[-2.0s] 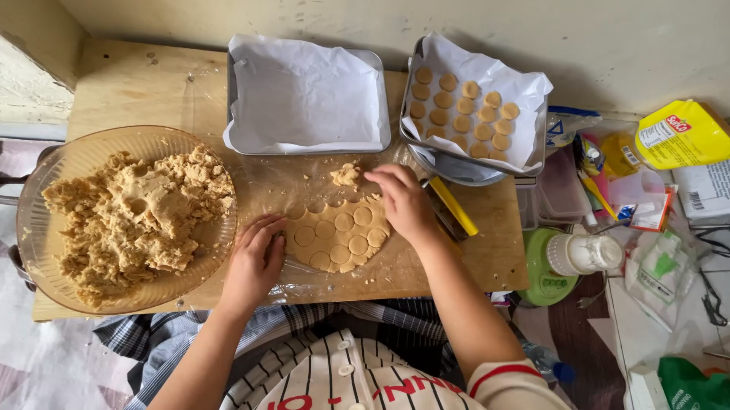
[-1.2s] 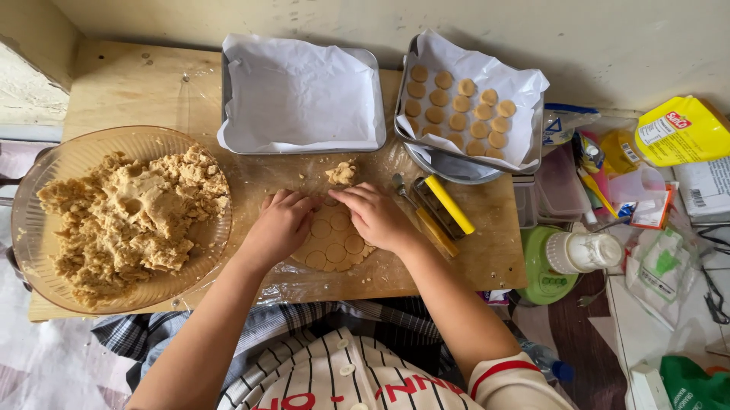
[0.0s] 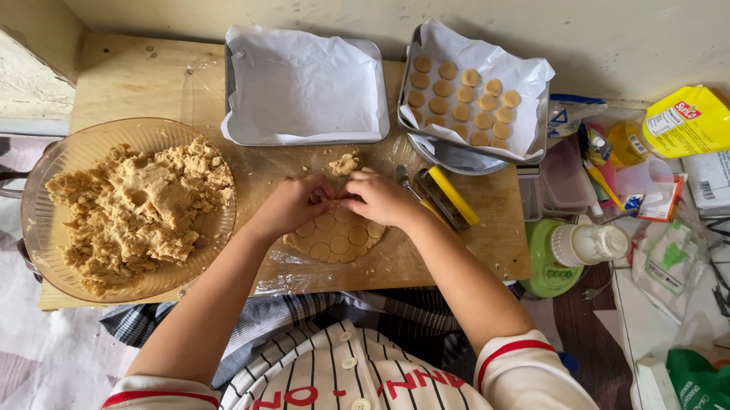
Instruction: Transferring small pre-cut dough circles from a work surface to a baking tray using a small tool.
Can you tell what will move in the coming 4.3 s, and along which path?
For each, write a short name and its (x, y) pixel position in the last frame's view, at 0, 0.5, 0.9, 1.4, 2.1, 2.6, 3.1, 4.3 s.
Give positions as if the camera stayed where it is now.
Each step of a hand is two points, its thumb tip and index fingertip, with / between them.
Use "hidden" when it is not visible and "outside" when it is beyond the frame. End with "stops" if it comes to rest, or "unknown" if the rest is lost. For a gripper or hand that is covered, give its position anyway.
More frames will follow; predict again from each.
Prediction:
left hand: (329, 209)/(329, 196) (315, 197)/(324, 188) (284, 205)/(296, 191) (284, 221)/(295, 194) (291, 213)/(296, 208) (299, 219)/(304, 210) (296, 223)/(308, 210) (295, 226)/(307, 208)
right hand: (344, 206)/(351, 203) (351, 197)/(350, 192) (375, 186)/(371, 180) (397, 197)/(373, 187) (389, 202)/(373, 195) (396, 212)/(381, 198) (393, 218)/(382, 203) (385, 224)/(378, 208)

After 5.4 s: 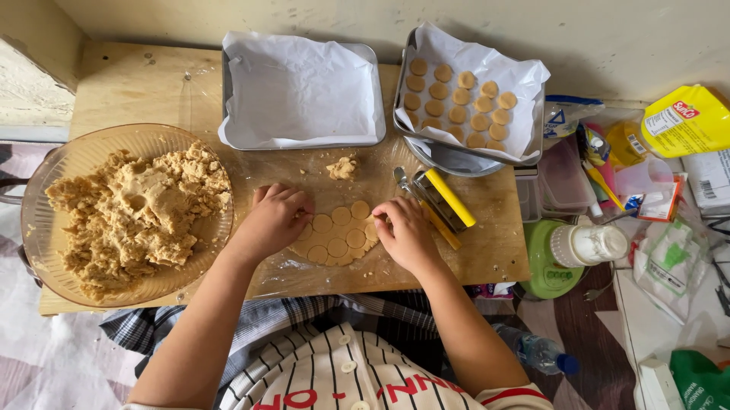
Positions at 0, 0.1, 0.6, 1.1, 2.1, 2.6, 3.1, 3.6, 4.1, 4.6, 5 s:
left hand: (310, 222)/(305, 214) (310, 220)/(304, 211) (289, 216)/(295, 208) (288, 226)/(291, 221) (296, 226)/(305, 213) (303, 223)/(306, 221) (302, 222)/(302, 215) (303, 232)/(307, 223) (307, 225)/(303, 218) (281, 210)/(274, 203) (275, 231)/(271, 214)

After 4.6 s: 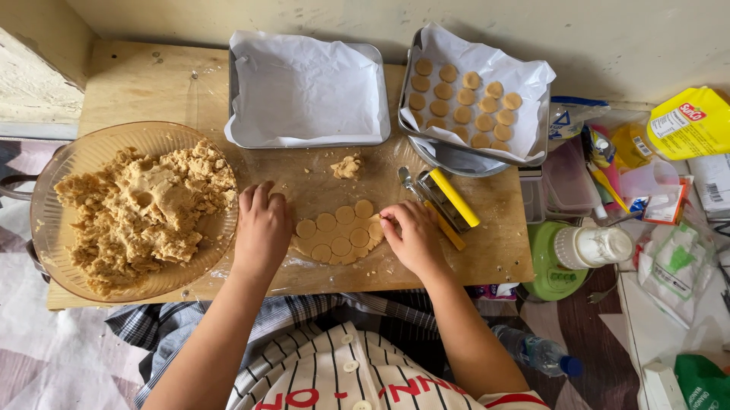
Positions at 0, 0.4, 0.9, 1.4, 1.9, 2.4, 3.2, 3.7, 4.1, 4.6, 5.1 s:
small yellow-handled metal spatula: (433, 212) (433, 212) (430, 211) (441, 188) (431, 182) (425, 181) (422, 183) (417, 193) (419, 193) (381, 110) (312, 61)
small dough circle: (364, 208) (364, 208) (364, 208) (364, 208) (364, 208) (364, 208) (364, 208) (363, 209) (365, 204) (312, 110) (258, 64)
left hand: (285, 208)/(279, 201) (280, 229)/(276, 211) (279, 245)/(270, 212) (286, 240)/(286, 212) (287, 238)/(286, 214) (287, 238)/(287, 214) (287, 238)/(286, 215) (287, 237)/(287, 214) (287, 238)/(287, 215) (289, 215)/(295, 198) (246, 64)/(249, 60)
right hand: (382, 223)/(382, 215) (389, 219)/(382, 209) (444, 241)/(443, 219) (459, 198)/(475, 184) (449, 181)/(482, 155) (442, 178)/(472, 148) (440, 181)/(469, 150) (433, 192)/(464, 166) (443, 192)/(474, 170) (414, 109)/(439, 92) (332, 54)/(358, 44)

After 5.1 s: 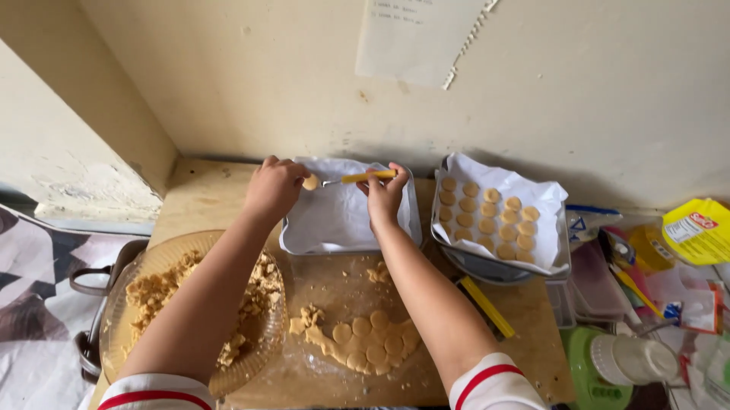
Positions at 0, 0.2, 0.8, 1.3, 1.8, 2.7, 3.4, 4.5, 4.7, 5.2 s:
small yellow-handled metal spatula: (354, 178) (350, 178) (347, 176) (346, 174) (347, 174) (371, 172) (437, 282) (430, 283) (427, 286) (422, 288)
left hand: (301, 181)/(303, 179) (302, 183)/(308, 182) (303, 180)/(311, 186) (308, 187)/(303, 189) (313, 188)/(306, 187) (313, 188)/(313, 184) (361, 297)/(369, 294) (368, 318)/(372, 311) (368, 317)/(370, 312) (361, 320)/(367, 307)
right hand: (372, 174)/(394, 166) (370, 175)/(391, 164) (362, 172)/(381, 158) (361, 172)/(380, 157) (362, 172)/(379, 156) (388, 177)/(411, 156) (457, 283)/(485, 261) (450, 280)/(473, 254) (447, 281)/(470, 254) (444, 281)/(464, 256)

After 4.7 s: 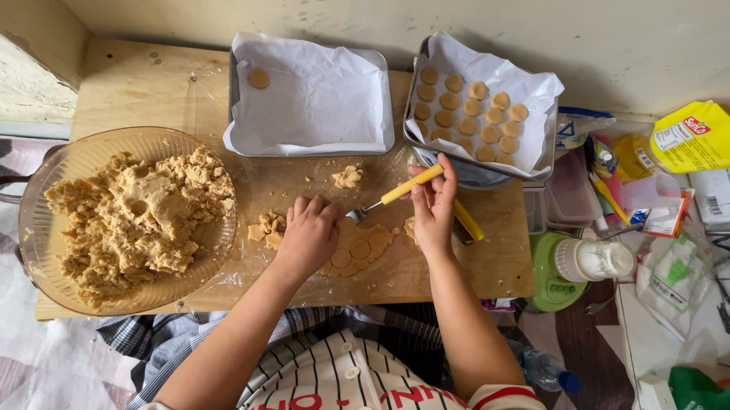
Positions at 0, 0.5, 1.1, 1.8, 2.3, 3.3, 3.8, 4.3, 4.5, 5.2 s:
small yellow-handled metal spatula: (396, 194) (392, 196) (396, 192) (311, 78) (307, 79) (304, 74) (303, 71) (312, 68) (315, 65) (373, 149)
small dough circle: (346, 225) (345, 226) (343, 216) (257, 96) (260, 101) (264, 99) hidden hidden hidden hidden
left hand: (333, 227)/(336, 222) (326, 230)/(333, 217) (303, 225)/(319, 199) (219, 85)/(234, 79) (252, 90)/(258, 89) (267, 100)/(262, 102) (268, 100)/(266, 100) (273, 101)/(266, 100) (272, 101)/(264, 100) (270, 128)/(283, 124)
right hand: (418, 188)/(445, 158) (415, 189)/(439, 162) (425, 184)/(450, 159) (336, 70)/(364, 50) (329, 70)/(354, 48) (321, 65)/(345, 41) (320, 61)/(341, 34) (329, 57)/(350, 27) (335, 54)/(357, 23) (398, 145)/(428, 108)

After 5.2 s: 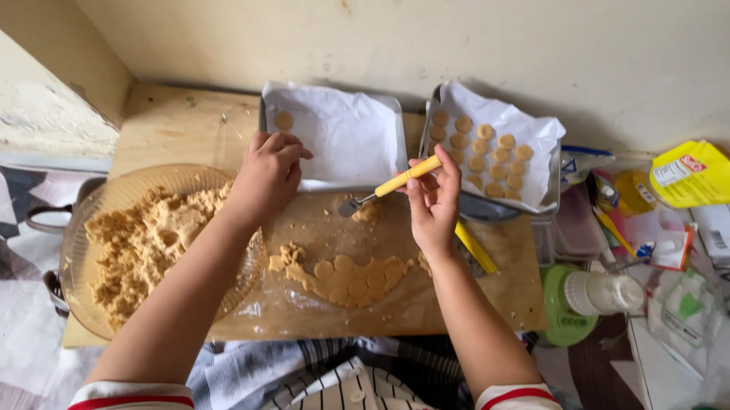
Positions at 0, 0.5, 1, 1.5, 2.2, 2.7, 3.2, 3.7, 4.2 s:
small yellow-handled metal spatula: (391, 186) (387, 219) (379, 214) (378, 213) (371, 220) (373, 221) (372, 224) (379, 220) (360, 193)
small dough circle: (343, 263) (343, 263) (343, 263) (343, 263) (343, 263) (343, 264) (342, 265) (343, 259) (305, 217)
left hand: (293, 165)/(306, 162) (331, 275)/(332, 257) (325, 279)/(326, 267) (329, 278)/(332, 266) (327, 279)/(328, 267) (321, 283)/(323, 264) (318, 282)/(323, 266) (317, 283)/(323, 265) (267, 260)/(280, 242)
right hand: (414, 182)/(443, 150) (405, 211)/(423, 176) (398, 200)/(411, 166) (395, 200)/(410, 164) (384, 207)/(399, 172) (389, 206)/(404, 173) (387, 210)/(404, 176) (395, 206)/(412, 176) (389, 185)/(412, 160)

